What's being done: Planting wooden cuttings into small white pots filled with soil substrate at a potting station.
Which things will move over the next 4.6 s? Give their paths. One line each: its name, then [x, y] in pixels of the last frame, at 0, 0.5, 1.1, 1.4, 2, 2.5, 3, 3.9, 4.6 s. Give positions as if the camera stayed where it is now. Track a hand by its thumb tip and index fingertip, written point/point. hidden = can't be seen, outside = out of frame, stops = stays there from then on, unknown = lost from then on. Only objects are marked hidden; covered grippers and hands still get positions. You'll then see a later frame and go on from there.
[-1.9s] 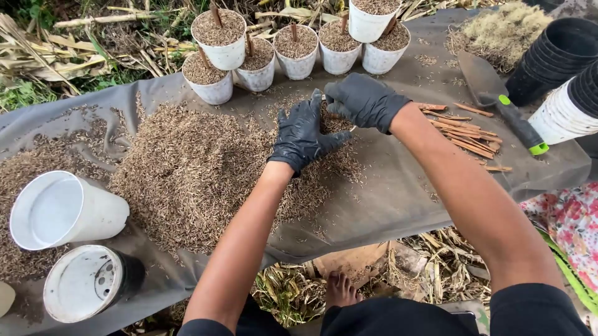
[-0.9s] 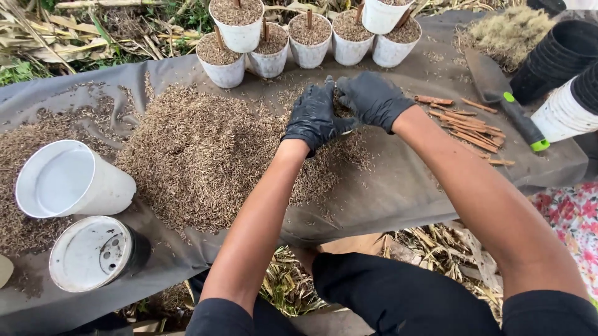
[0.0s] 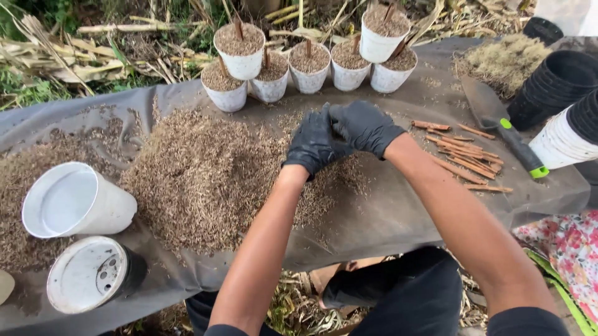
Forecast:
left hand: [356, 149]/[329, 104] [360, 149]/[337, 113] [357, 150]/[327, 108] stops
right hand: [328, 127]/[337, 121] [331, 126]/[339, 116] [335, 119]/[345, 117] [337, 125]/[348, 125] [344, 117]/[348, 119] [338, 141]/[359, 123] [336, 124]/[344, 112] [341, 121]/[350, 120] [344, 118]/[351, 117]

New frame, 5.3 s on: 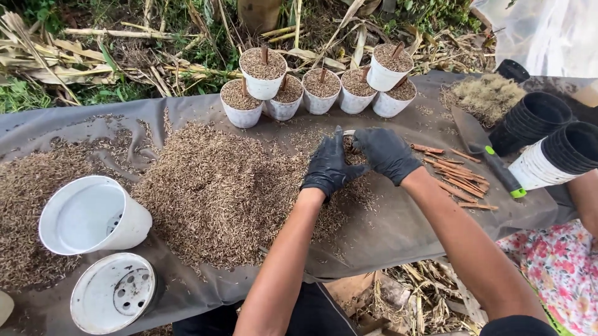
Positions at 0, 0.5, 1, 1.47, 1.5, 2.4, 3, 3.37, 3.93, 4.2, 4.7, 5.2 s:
left hand: [369, 171]/[339, 128] [369, 171]/[339, 128] [369, 173]/[341, 127] [361, 178]/[348, 152] [362, 179]/[349, 152] [356, 177]/[352, 149] [353, 174]/[354, 165] [361, 186]/[352, 172] [367, 173]/[356, 142] [362, 176]/[350, 141] [355, 167]/[342, 151] [354, 171]/[343, 149]
right hand: [357, 144]/[360, 142] [362, 142]/[365, 145] [355, 139]/[362, 139] [352, 173]/[357, 161] [349, 174]/[354, 160] [363, 176]/[360, 153] [360, 176]/[359, 163] [360, 176]/[358, 162] [423, 180]/[426, 159] [403, 194]/[403, 174] [367, 182]/[369, 156] [353, 184]/[358, 149]

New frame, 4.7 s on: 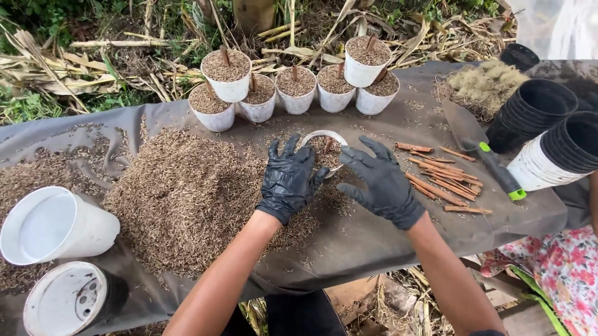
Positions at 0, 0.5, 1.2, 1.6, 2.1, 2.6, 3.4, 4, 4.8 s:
left hand: [326, 170]/[315, 154] [326, 174]/[316, 151] [333, 171]/[326, 144] [333, 172]/[330, 141] [326, 184]/[323, 157] [340, 196]/[326, 165] [328, 191]/[321, 167] [328, 189]/[318, 171] [327, 182]/[318, 158]
right hand: [337, 186]/[338, 158] [324, 188]/[331, 150] [326, 178]/[331, 148] [325, 181]/[326, 148] [334, 179]/[333, 160] [331, 171]/[331, 167] [328, 170]/[335, 166] [327, 169]/[330, 154] [329, 167]/[331, 152]

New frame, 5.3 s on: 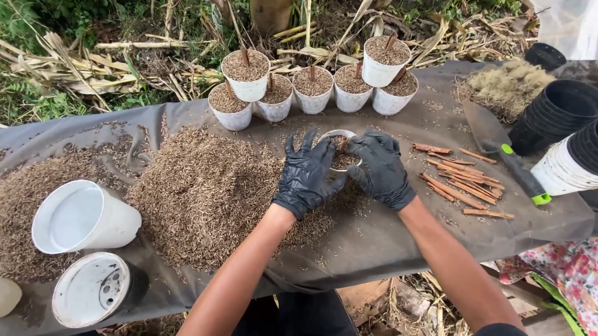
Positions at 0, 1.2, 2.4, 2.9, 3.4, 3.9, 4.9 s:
left hand: [343, 179]/[333, 148] [345, 181]/[342, 144] [339, 169]/[338, 170] [339, 172]/[337, 168] [342, 167]/[337, 172] [343, 179]/[338, 173] [341, 188]/[335, 153]
right hand: [344, 168]/[348, 146] [340, 166]/[347, 147] [335, 179]/[346, 165] [338, 177]/[349, 164] [338, 170]/[352, 168] [338, 172]/[345, 156] [341, 168]/[346, 149]

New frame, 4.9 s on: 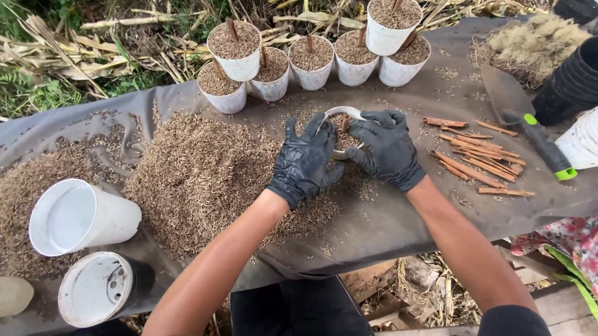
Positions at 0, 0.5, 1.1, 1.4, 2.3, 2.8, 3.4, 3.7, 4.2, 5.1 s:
left hand: [346, 171]/[338, 134] [347, 155]/[342, 123] [348, 157]/[344, 119] [342, 156]/[338, 126] [346, 153]/[343, 116] [336, 153]/[331, 130] [337, 153]/[336, 130] [335, 153]/[333, 141] [343, 149]/[341, 150] [263, 174]/[246, 143]
right hand: [344, 149]/[350, 129] [349, 149]/[353, 109] [343, 151]/[353, 104] [344, 151]/[352, 107] [347, 152]/[357, 114] [353, 143]/[358, 130] [349, 147]/[357, 137] [347, 155]/[355, 146] [345, 162]/[353, 148] [279, 231]/[277, 176]

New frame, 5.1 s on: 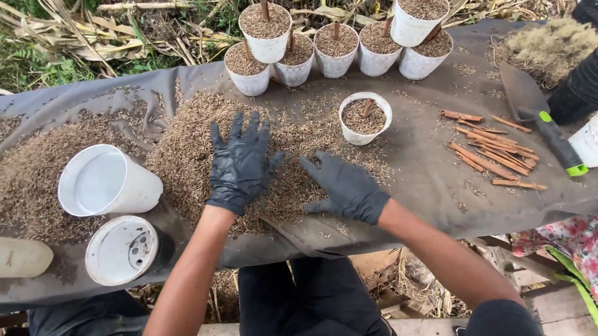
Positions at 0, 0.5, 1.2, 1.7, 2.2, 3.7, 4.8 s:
handful of brown husk substrate: hidden hidden [253, 165] [247, 168] [256, 175] [374, 62] [376, 79]
left hand: [285, 153]/[269, 123] [265, 147]/[260, 129] [235, 134]/[239, 115] [234, 140]/[243, 123] [240, 146]/[245, 128] [252, 148]/[246, 129] [252, 149]/[246, 130]
right hand: [298, 209]/[298, 157] [265, 207]/[262, 161] [246, 197]/[239, 161] [238, 204]/[230, 165] [258, 197]/[258, 175] [358, 64]/[365, 43] [380, 54]/[372, 56]

